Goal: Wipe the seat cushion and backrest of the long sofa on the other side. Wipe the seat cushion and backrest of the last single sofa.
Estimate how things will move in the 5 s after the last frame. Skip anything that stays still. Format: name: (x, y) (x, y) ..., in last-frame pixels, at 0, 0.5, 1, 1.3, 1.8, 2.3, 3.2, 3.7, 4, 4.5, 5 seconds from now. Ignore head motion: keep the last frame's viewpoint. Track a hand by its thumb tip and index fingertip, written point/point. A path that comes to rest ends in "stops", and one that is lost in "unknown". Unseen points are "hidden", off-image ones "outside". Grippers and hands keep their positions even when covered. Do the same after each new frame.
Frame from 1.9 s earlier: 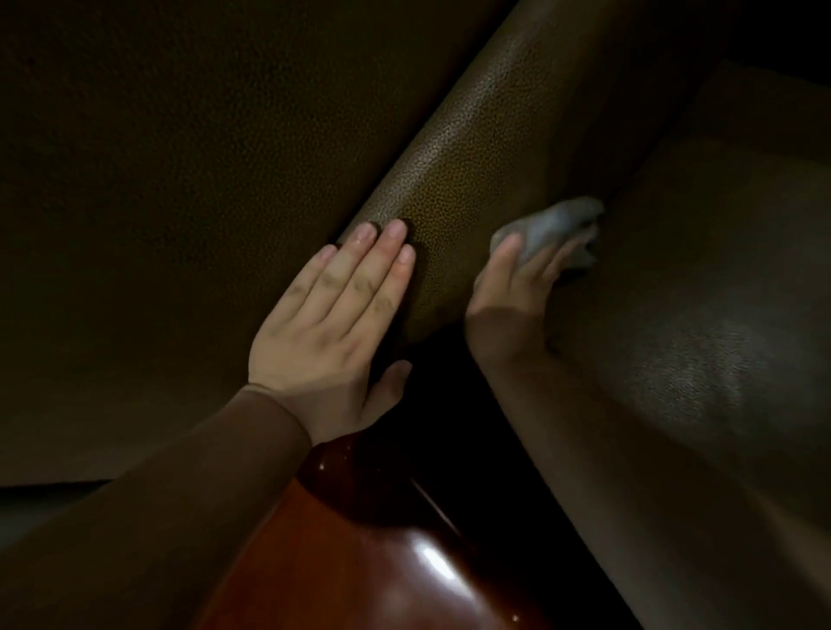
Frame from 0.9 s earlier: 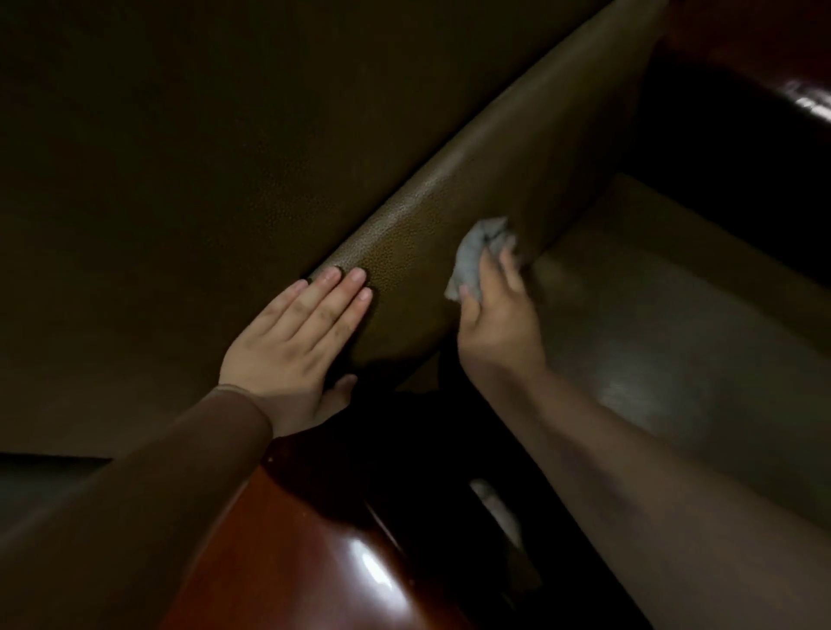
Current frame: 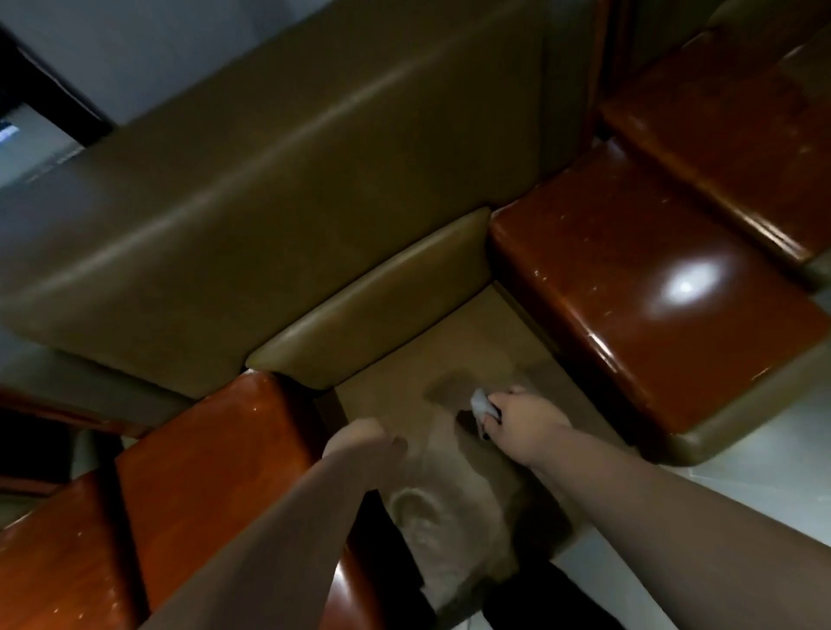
gray cleaning cloth: (484, 409) (560, 417) (684, 591) outside outside outside outside outside outside outside outside
right hand: (483, 412)/(489, 407) (558, 424)/(560, 420) (685, 620)/(673, 544) outside outside outside outside outside outside outside outside

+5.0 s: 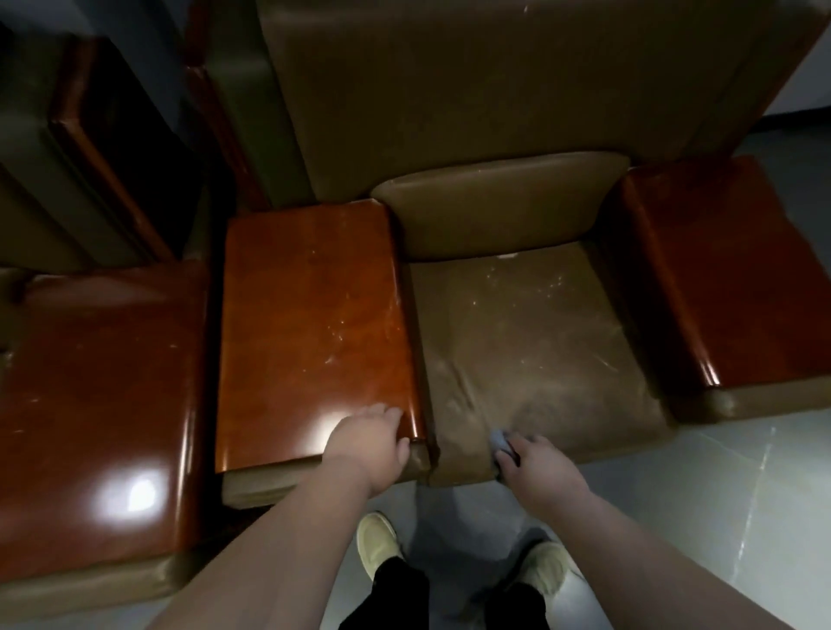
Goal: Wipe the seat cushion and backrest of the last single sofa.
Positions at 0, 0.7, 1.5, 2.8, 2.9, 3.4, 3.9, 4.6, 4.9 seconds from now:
gray cleaning cloth: (501, 447) (454, 368) (443, 372) (501, 357) (451, 391) (447, 382) (450, 357) (453, 325) (466, 294)
left hand: (407, 434)/(400, 410) (417, 416)/(401, 371) (414, 414)/(398, 369) (414, 417)/(400, 372) (413, 417)/(399, 373) (416, 413)/(402, 369) (416, 419)/(400, 374) (402, 326)/(385, 298) (398, 300)/(379, 270)
right hand: (498, 447)/(502, 437) (446, 387)/(444, 368) (433, 396)/(425, 375) (480, 376)/(485, 361) (451, 418)/(442, 398) (448, 406)/(431, 389) (454, 380)/(445, 356) (439, 345)/(439, 323) (455, 313)/(462, 293)

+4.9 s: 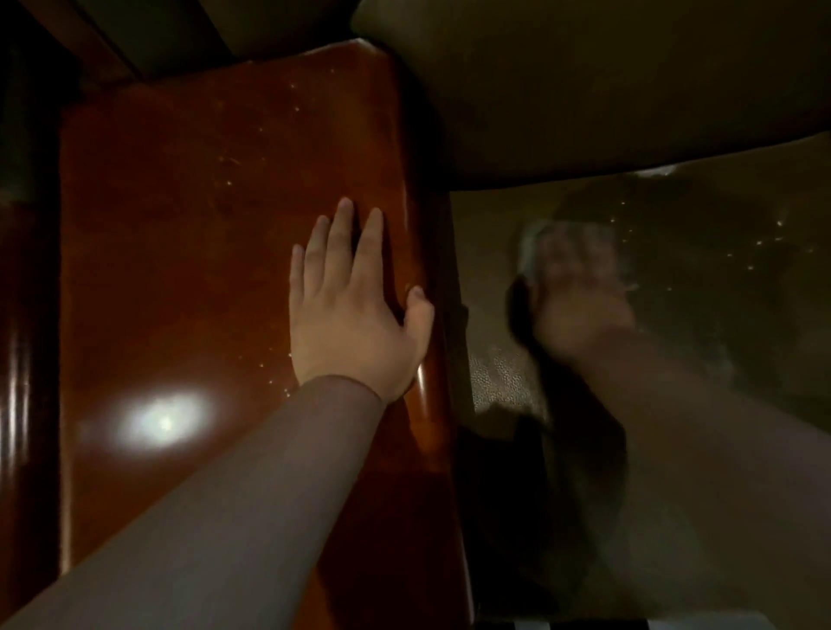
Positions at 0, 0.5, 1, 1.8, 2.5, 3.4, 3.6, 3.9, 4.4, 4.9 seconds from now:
gray cleaning cloth: (565, 247) (524, 204) (480, 203) (621, 185) (518, 272) (554, 310) (746, 204) (660, 254) (743, 159) (824, 153)
left hand: (414, 287)/(368, 209) (410, 286)/(364, 213) (409, 284)/(365, 214) (413, 289)/(368, 215) (413, 279)/(367, 206) (406, 288)/(365, 223) (466, 300)/(447, 259) (579, 223)/(545, 195) (593, 227)/(558, 188) (588, 230)/(558, 190)
right hand: (538, 287)/(554, 243) (484, 225)/(493, 200) (440, 244)/(436, 206) (571, 199)/(586, 179) (515, 332)/(487, 295) (561, 377)/(529, 324) (697, 218)/(729, 196) (664, 303)/(639, 253) (719, 187)/(696, 163) (801, 173)/(808, 152)

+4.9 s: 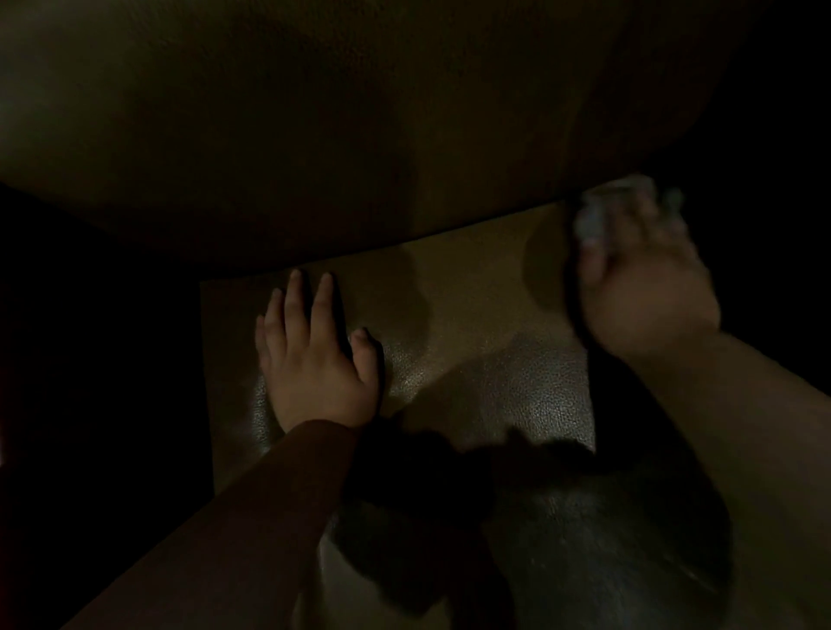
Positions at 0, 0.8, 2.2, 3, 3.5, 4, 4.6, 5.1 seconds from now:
gray cleaning cloth: (623, 210) (612, 199) (672, 402) (746, 552) outside outside (406, 480) outside
left hand: (354, 326)/(316, 275) (380, 305)/(338, 270) (465, 397)/(453, 317) (406, 517)/(397, 425) (540, 579)/(528, 479) (541, 579)/(533, 481) (338, 598)/(299, 512) (294, 617)/(254, 538)
right hand: (593, 240)/(616, 204) (596, 212)/(608, 174) (614, 436)/(653, 382) (723, 590)/(756, 517) outside/(791, 617) outside (365, 549)/(369, 470) outside

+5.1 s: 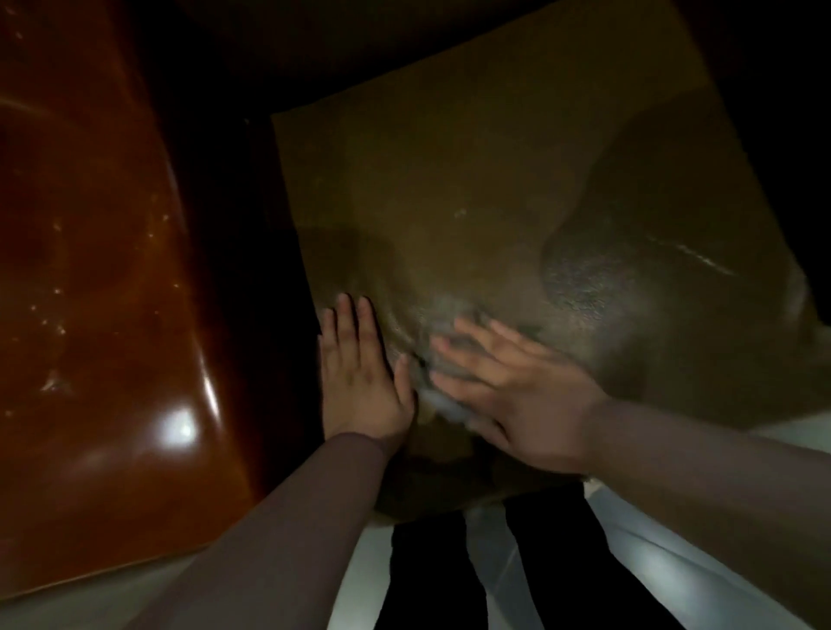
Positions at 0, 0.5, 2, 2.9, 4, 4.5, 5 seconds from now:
gray cleaning cloth: (448, 361) (498, 434) (583, 493) hidden hidden hidden hidden
left hand: (397, 352)/(356, 305) (466, 401)/(457, 332) (476, 449)/(498, 389) unknown
right hand: (468, 412)/(438, 367) (473, 497)/(473, 442) (543, 505)/(591, 479) unknown

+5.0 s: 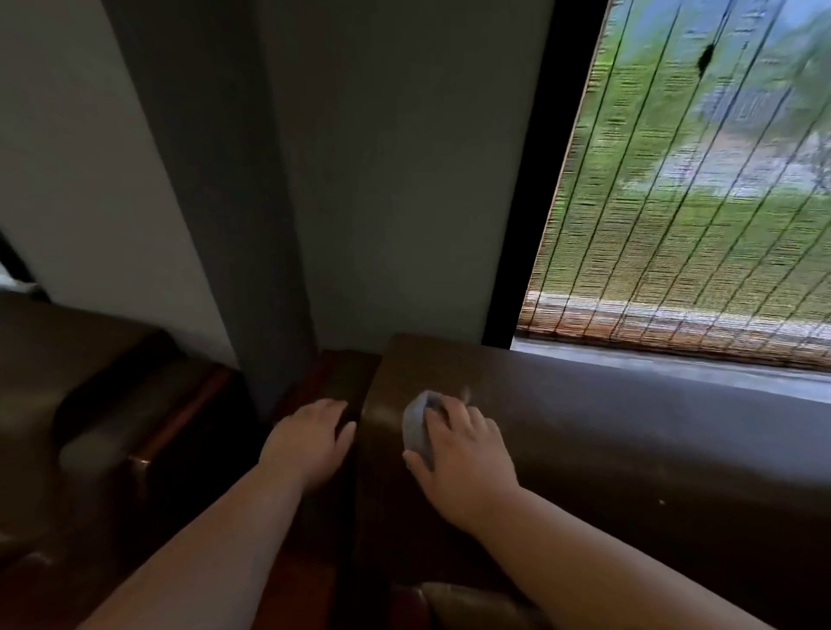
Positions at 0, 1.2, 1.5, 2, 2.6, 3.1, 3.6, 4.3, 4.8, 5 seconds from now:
gray cleaning cloth: (421, 421) (384, 379) (428, 351) (441, 384) (450, 398) (469, 399) (544, 405) (617, 395) (560, 368) (681, 391)
left hand: (356, 419)/(346, 398) (352, 422)/(354, 397) (353, 420)/(353, 396) (394, 369)/(387, 350) (430, 367)/(425, 343) (434, 367)/(427, 342) (428, 380)/(419, 355) (538, 401)/(530, 372) (529, 408)/(518, 382) (532, 405)/(520, 379)
right hand: (406, 448)/(423, 403) (379, 382)/(380, 355) (421, 339)/(432, 322) (435, 401)/(433, 360) (432, 418)/(438, 377) (470, 418)/(460, 379) (541, 424)/(537, 386) (605, 399)/(608, 376) (543, 379)/(538, 355) (670, 389)/(676, 371)

